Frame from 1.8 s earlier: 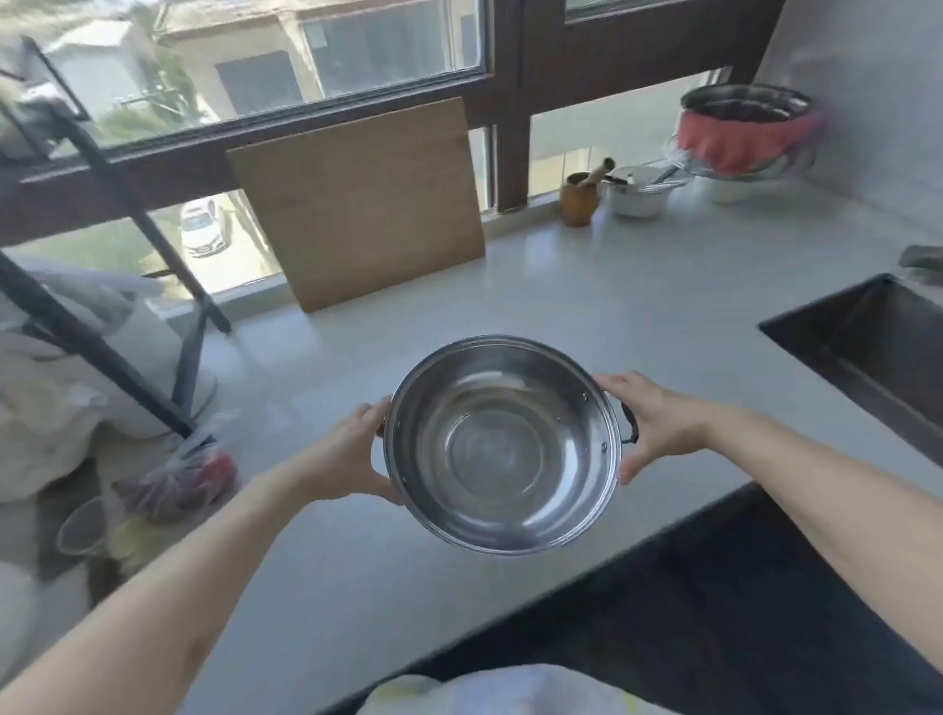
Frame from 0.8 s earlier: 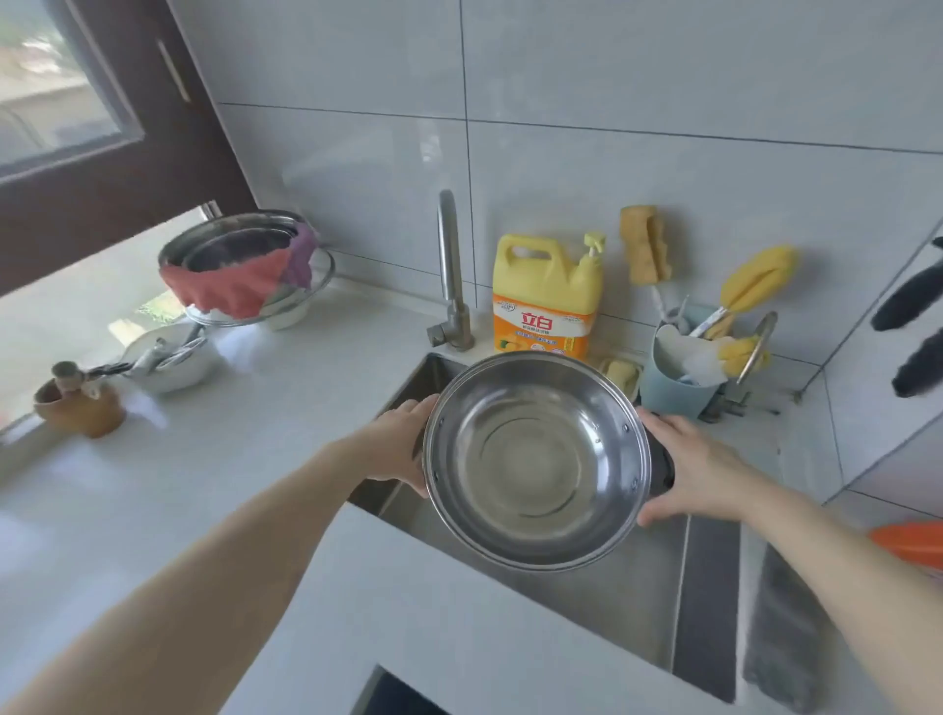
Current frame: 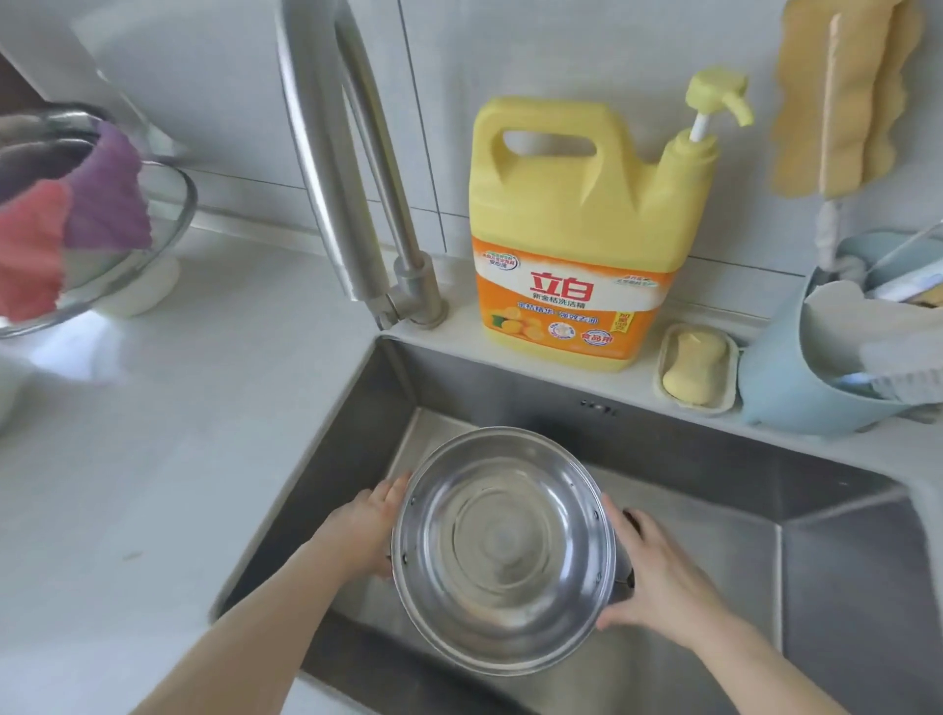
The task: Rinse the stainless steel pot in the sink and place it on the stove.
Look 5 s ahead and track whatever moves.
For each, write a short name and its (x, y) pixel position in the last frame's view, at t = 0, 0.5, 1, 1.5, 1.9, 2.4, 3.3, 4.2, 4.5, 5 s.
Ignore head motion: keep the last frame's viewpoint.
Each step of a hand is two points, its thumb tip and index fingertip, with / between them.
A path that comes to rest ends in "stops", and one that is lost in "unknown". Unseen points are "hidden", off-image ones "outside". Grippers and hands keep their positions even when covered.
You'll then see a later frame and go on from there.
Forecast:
stainless steel pot with black handles: (502, 550) (501, 546) (500, 547) (499, 547) (499, 547) (499, 546) (514, 550) (526, 520) (495, 508) (478, 513)
left hand: (408, 568)/(411, 464) (404, 563)/(410, 464) (395, 300)/(391, 326) (371, 321)/(372, 326) (394, 361)/(365, 337) (402, 587)/(409, 470) (391, 576)/(412, 448) (332, 503)/(371, 369) (307, 486)/(346, 364) (284, 485)/(330, 364)
right hand: (590, 624)/(608, 485) (579, 616)/(599, 487) (578, 618)/(600, 487) (578, 618)/(598, 491) (579, 619)/(599, 492) (581, 624)/(591, 490) (624, 643)/(632, 485) (740, 683)/(732, 442) (705, 602)/(696, 424) (679, 560)/(663, 419)

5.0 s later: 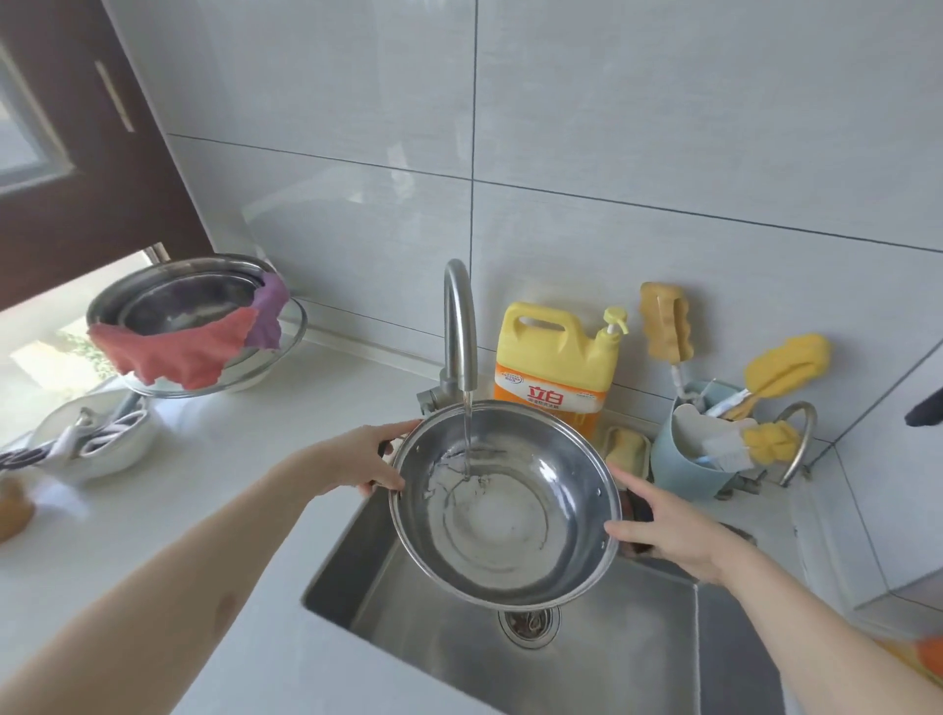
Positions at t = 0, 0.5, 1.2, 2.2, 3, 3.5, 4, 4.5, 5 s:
stainless steel pot with black handles: (504, 506) (520, 472) (570, 483) (568, 439) (506, 508) (493, 545) (504, 479) (481, 528) (542, 481)
left hand: (401, 485)/(428, 423) (424, 486)/(410, 407) (465, 501)/(467, 424) (439, 466)/(449, 430) (410, 510)/(421, 433) (393, 483)/(430, 454) (402, 467)/(427, 404) (382, 483)/(421, 435) (433, 485)/(449, 418)
right hand: (603, 530)/(596, 462) (618, 488)/(621, 414) (666, 507)/(677, 431) (653, 497)/(683, 419) (601, 531)/(597, 449) (589, 603)/(574, 534) (595, 513)/(601, 437) (582, 582)/(571, 502) (638, 535)/(654, 453)

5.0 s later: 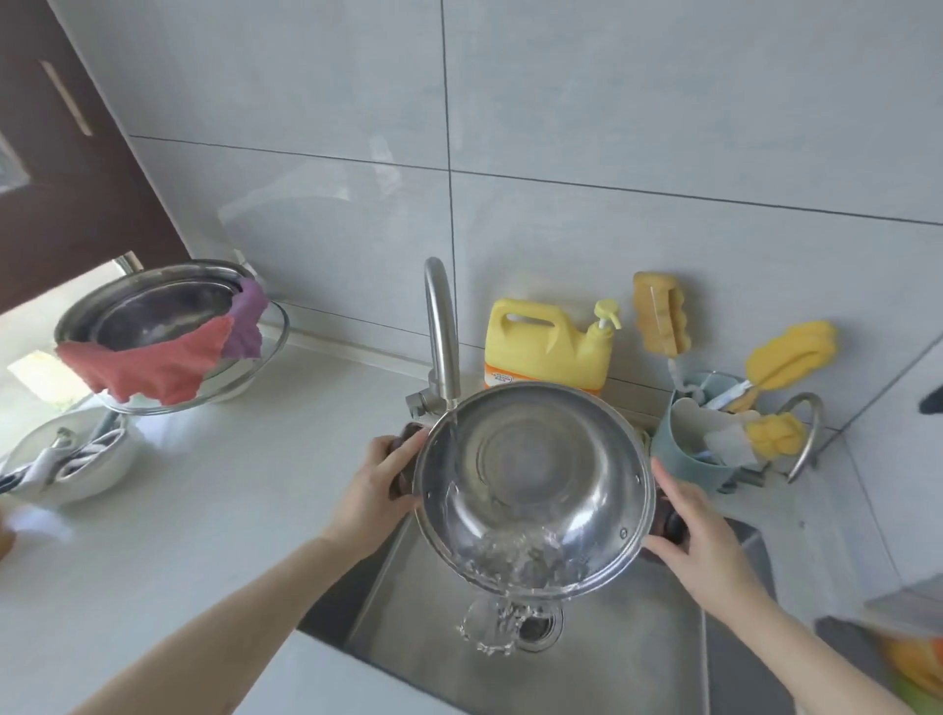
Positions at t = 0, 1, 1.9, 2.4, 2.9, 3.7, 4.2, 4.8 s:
stainless steel pot with black handles: (533, 489) (580, 445) (486, 563) (480, 521) (528, 552) (551, 498) (597, 428) (530, 511)
left hand: (421, 497)/(432, 429) (417, 467)/(415, 417) (373, 527)/(407, 483) (383, 479)/(417, 420) (413, 531)/(441, 477) (430, 501)/(445, 435) (427, 449)/(427, 414) (409, 535)/(401, 468)
right hand: (638, 540)/(651, 456) (714, 510)/(739, 449) (598, 582)/(577, 519) (579, 590)/(585, 507) (649, 561)/(613, 497) (657, 548)/(672, 464) (733, 498)/(746, 453) (647, 552)/(649, 489)

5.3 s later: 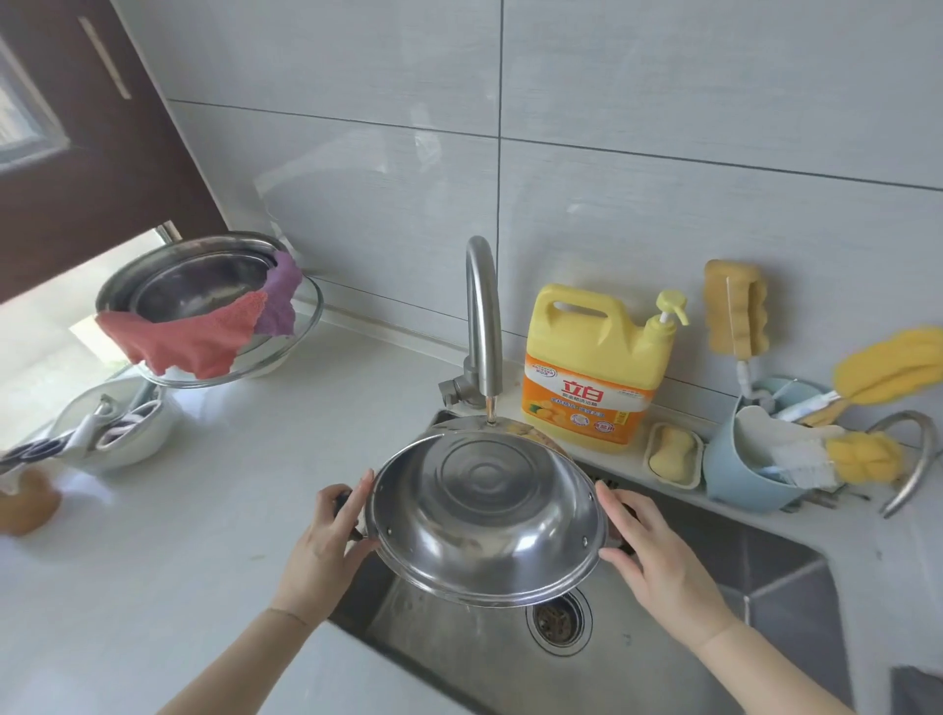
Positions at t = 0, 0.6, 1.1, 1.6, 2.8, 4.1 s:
stainless steel pot with black handles: (486, 512) (549, 505) (499, 501) (478, 495) (473, 501) (553, 495)
left hand: (377, 551)/(373, 467) (425, 530)/(430, 452) (383, 539)/(382, 459) (366, 540)/(361, 460) (354, 549)/(349, 473) (426, 522)/(424, 443)
right hand: (602, 561)/(595, 479) (650, 564)/(659, 480) (614, 554)/(607, 469) (595, 538)/(587, 457) (599, 544)/(590, 465) (683, 547)/(685, 475)

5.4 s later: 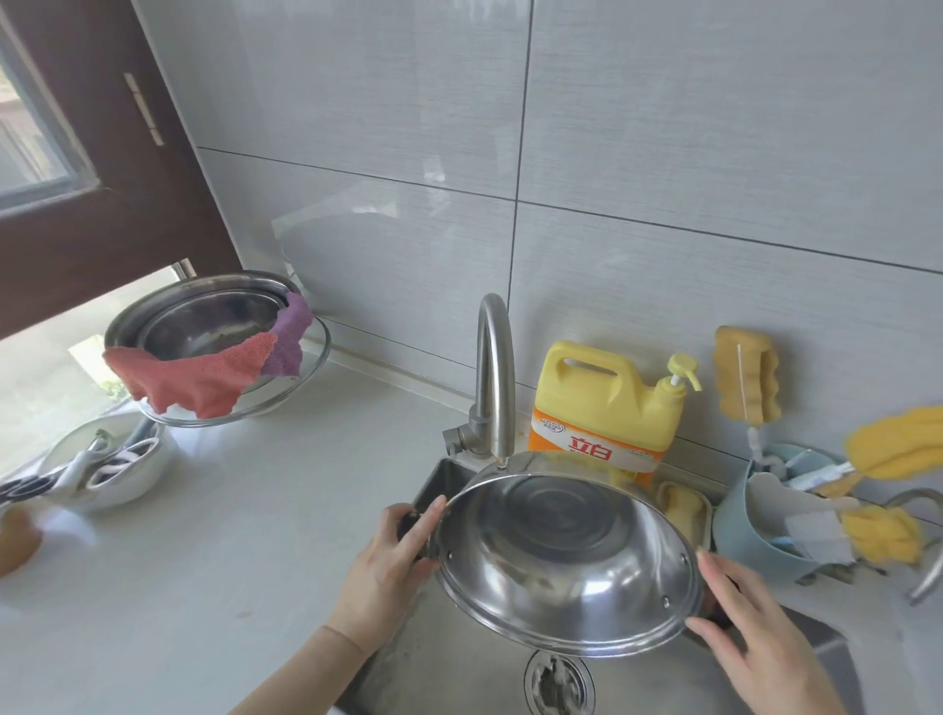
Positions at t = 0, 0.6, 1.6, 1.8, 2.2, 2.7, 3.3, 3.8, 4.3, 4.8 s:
stainless steel pot with black handles: (567, 554) (466, 550) (710, 533) (756, 511) (676, 542) (563, 574) (447, 539) (573, 549) (489, 545) (494, 546)
left hand: (434, 577)/(443, 491) (361, 575)/(353, 511) (490, 516)/(497, 473) (482, 484)/(493, 453) (470, 534)/(471, 487) (427, 607)/(442, 514) (337, 566)/(330, 518) (438, 572)/(449, 487) (372, 567)/(366, 509) (379, 563)/(373, 503)
right hand: (694, 602)/(693, 542) (588, 603)/(583, 523) (900, 659)/outside outside (865, 662)/(917, 598) (700, 629)/(693, 561) (568, 579)/(561, 511) (688, 599)/(684, 558) (615, 583)/(610, 520) (616, 590)/(618, 524)

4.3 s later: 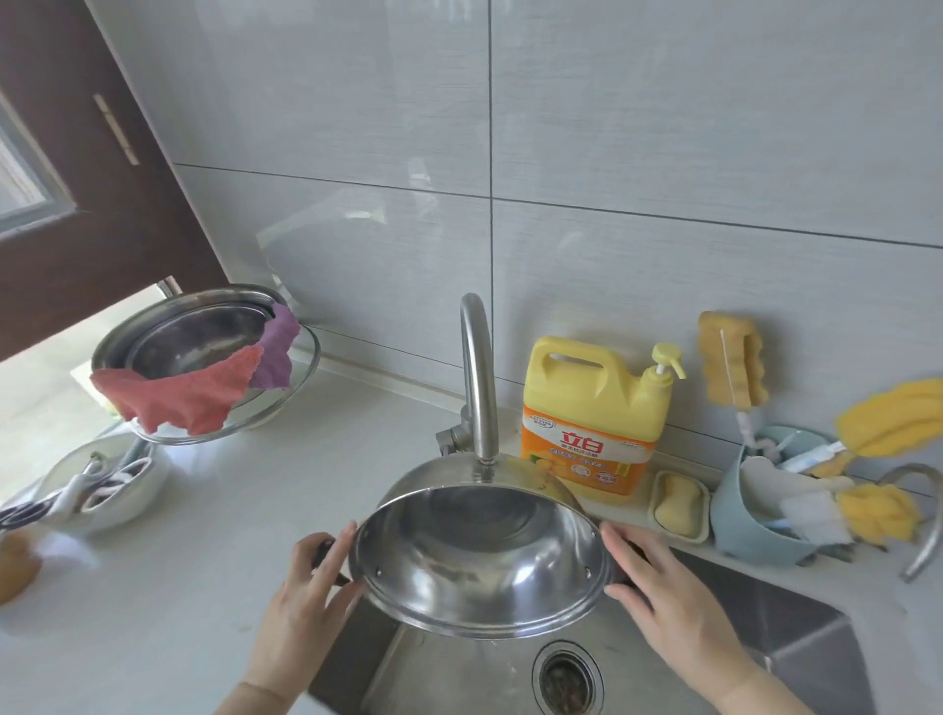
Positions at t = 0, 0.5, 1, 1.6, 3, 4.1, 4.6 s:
stainless steel pot with black handles: (480, 545) (485, 546) (552, 565) (545, 624) (634, 563) (659, 624) (621, 700)
left hand: (364, 575)/(356, 517) (371, 570)/(362, 511) (432, 566)/(439, 492) (426, 585)/(463, 526) (473, 562)/(489, 487) (498, 600)/(514, 527) (515, 656)/(544, 585)
right hand: (608, 577)/(600, 513) (610, 583)/(608, 517) (673, 618)/(665, 524) (678, 644)/(634, 557) (797, 636)/(810, 542) (827, 713)/(851, 624) outside/(730, 663)

